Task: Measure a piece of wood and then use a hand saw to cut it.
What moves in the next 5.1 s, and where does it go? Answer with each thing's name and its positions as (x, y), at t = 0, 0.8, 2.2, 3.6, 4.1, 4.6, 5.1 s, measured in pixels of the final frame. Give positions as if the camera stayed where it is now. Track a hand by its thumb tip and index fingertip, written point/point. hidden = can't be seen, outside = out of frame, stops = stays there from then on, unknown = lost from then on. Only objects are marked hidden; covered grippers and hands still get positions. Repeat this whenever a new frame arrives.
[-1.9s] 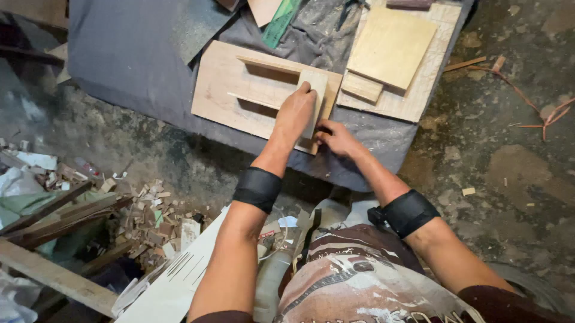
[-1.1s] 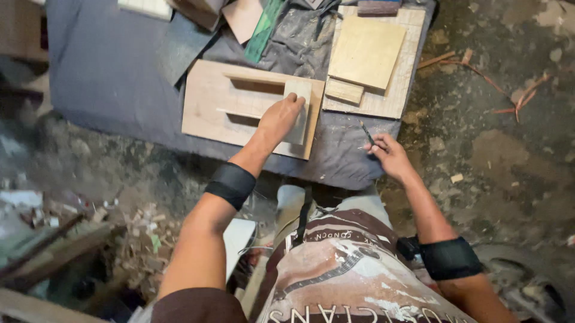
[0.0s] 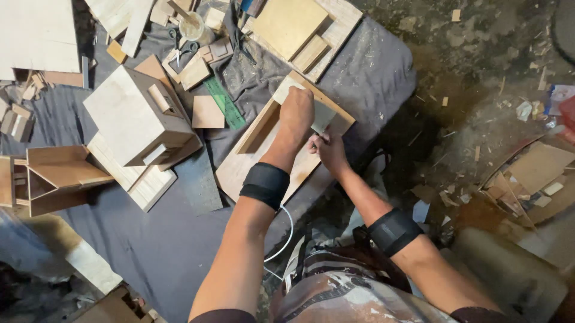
yellowish rectangular wood plank: (305, 104) (304, 107) (299, 104) outside outside outside outside
dark pencil: (319, 134) (325, 137) (345, 159) outside outside outside outside
left hand: (304, 104)/(306, 101) (303, 104)/(306, 101) (302, 105)/(304, 103) (372, 14)/(374, 16) outside outside outside
right hand: (313, 137)/(312, 138) (320, 145)/(322, 139) (339, 164)/(338, 158) outside outside outside outside

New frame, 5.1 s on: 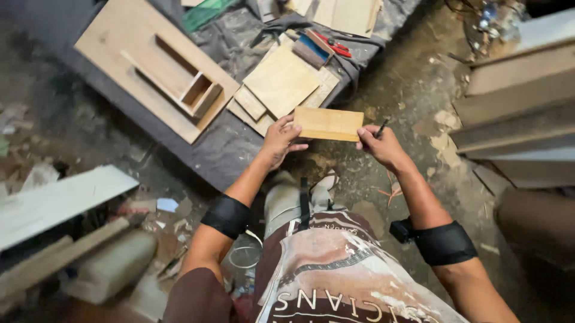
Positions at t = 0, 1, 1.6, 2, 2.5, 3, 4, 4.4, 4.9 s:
yellowish rectangular wood plank: (329, 124) (296, 106) (300, 107) (292, 93) (294, 85) (306, 70) stops
dark pencil: (381, 130) (326, 83) (339, 79) (365, 23) outside (342, 52) (326, 60) stops
small pale plywood rectangle: hidden outside outside outside outside (321, 73) (302, 79) stops
left hand: (299, 127)/(299, 117) (280, 123)/(280, 118) (283, 123)/(280, 118) (281, 112)/(272, 110) (290, 106)/(282, 111) (272, 117)/(256, 87) (318, 94)/(293, 72) stops
right hand: (360, 130)/(356, 138) (329, 89)/(315, 75) (340, 76)/(326, 69) outside outside (335, 67)/(330, 66) (322, 73)/(313, 52) stops

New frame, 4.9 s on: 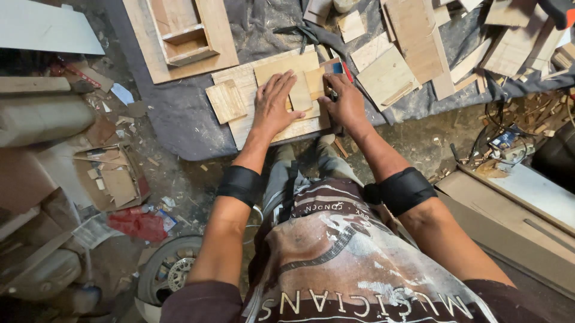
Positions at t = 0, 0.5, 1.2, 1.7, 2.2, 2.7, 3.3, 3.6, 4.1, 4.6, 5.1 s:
dark pencil: (330, 92) (328, 92) (315, 82) (313, 81) (328, 80) (318, 83) (317, 83) (316, 82) (314, 81) (322, 100) (315, 93)
right hand: (320, 101)/(326, 76) (322, 101)/(326, 77) (321, 98)/(318, 79) (323, 92)/(316, 77) (332, 89)/(327, 77) (323, 94)/(317, 81) (322, 93)/(316, 81) (323, 93)/(316, 81) (320, 92)/(316, 83) (327, 105)/(324, 99) (322, 106)/(317, 94)

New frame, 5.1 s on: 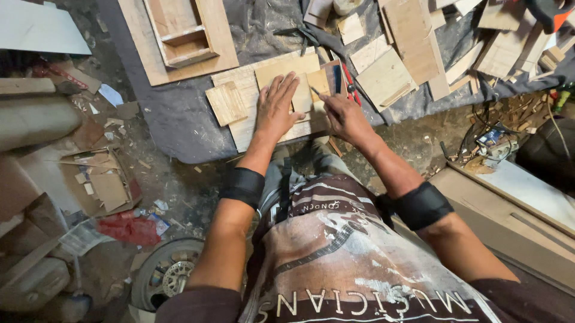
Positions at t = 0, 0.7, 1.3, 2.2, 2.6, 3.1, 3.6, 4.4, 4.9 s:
yellowish rectangular wood plank: (314, 83) (314, 83) (314, 83) (288, 93) (301, 81) (295, 84) stops
dark pencil: (319, 94) (320, 91) (335, 99) hidden hidden (354, 89) (431, 56) (344, 101) (321, 93)
small pale plywood rectangle: (302, 93) (301, 96) (300, 93) (257, 133) (284, 112) (292, 119) (290, 115) (298, 101) (288, 110)
left hand: (301, 117)/(297, 79) (302, 119)/(296, 80) (300, 118)/(294, 80) (267, 147)/(240, 113) (291, 130)/(280, 88) (297, 141)/(288, 98) (299, 136)/(285, 95) (300, 124)/(295, 87) (291, 132)/(285, 94)
right hand: (326, 107)/(321, 95) (327, 103)/(324, 93) (342, 112)/(335, 99) (319, 77)/(300, 55) (319, 84)/(322, 69) (342, 103)/(359, 74) (423, 71)/(431, 55) (338, 107)/(335, 95) (315, 103)/(311, 89)

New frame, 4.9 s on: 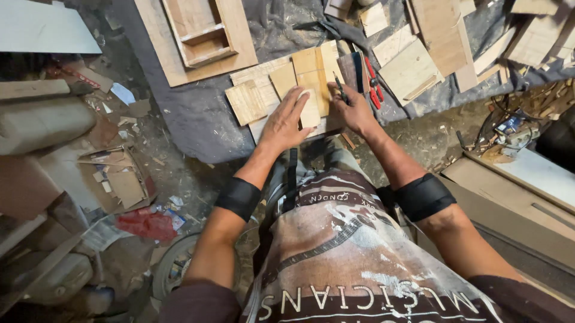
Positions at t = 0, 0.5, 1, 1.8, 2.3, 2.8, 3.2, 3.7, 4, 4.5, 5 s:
dark pencil: (341, 90) (341, 88) (338, 94) (341, 84) (354, 86) (445, 85) (517, 55) (562, 34) (556, 61) (555, 103) (480, 118)
small pale plywood rectangle: (309, 109) (307, 91) (309, 89) (309, 89) (308, 89) (302, 96) (357, 88) (397, 82) (394, 80) (401, 79) (402, 75)
long pale wood block: (568, 36) (568, 36) (568, 36) (568, 36) (568, 36) (568, 36) (568, 36) outside (557, 29) (547, 69) (459, 70)
left hand: (312, 131)/(307, 93) (309, 114)/(304, 77) (311, 116)/(308, 76) (311, 115)/(306, 77) (311, 115)/(302, 77) (308, 113)/(302, 81) (362, 110)/(366, 71) (407, 101)/(414, 64) (403, 100)/(410, 62) (405, 99)/(415, 59) (430, 92)/(429, 67)
right hand: (335, 100)/(331, 86) (334, 104)/(335, 86) (329, 111)/(333, 83) (342, 97)/(344, 83) (353, 90)/(351, 82) (437, 84)/(441, 84) (508, 54)/(521, 52) (542, 31)/(572, 28) (543, 52)/(554, 49) (534, 93)/(573, 93) (455, 105)/(495, 97)

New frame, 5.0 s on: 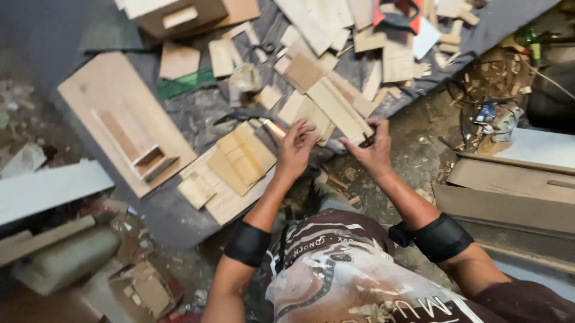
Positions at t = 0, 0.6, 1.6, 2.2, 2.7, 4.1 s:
dark pencil: (367, 141) (279, 199) (354, 108) (392, 114) (366, 124) (254, 201)
long pale wood block: (340, 110) (264, 170) (338, 86) (341, 90) stops
green transparent ruler: (187, 83) (187, 83) (187, 83) (188, 88) (172, 84) (233, 171)
left hand: (315, 137)/(307, 120) (256, 175)/(253, 161) (218, 146)/(216, 142) (202, 78)/(200, 70) (167, 86)/(164, 81) (237, 168)/(231, 169)
right hand: (343, 138)/(368, 121) (267, 207)/(281, 185) (341, 114)/(356, 92) (381, 121)/(389, 103) (356, 126)/(361, 117) (252, 211)/(257, 185)

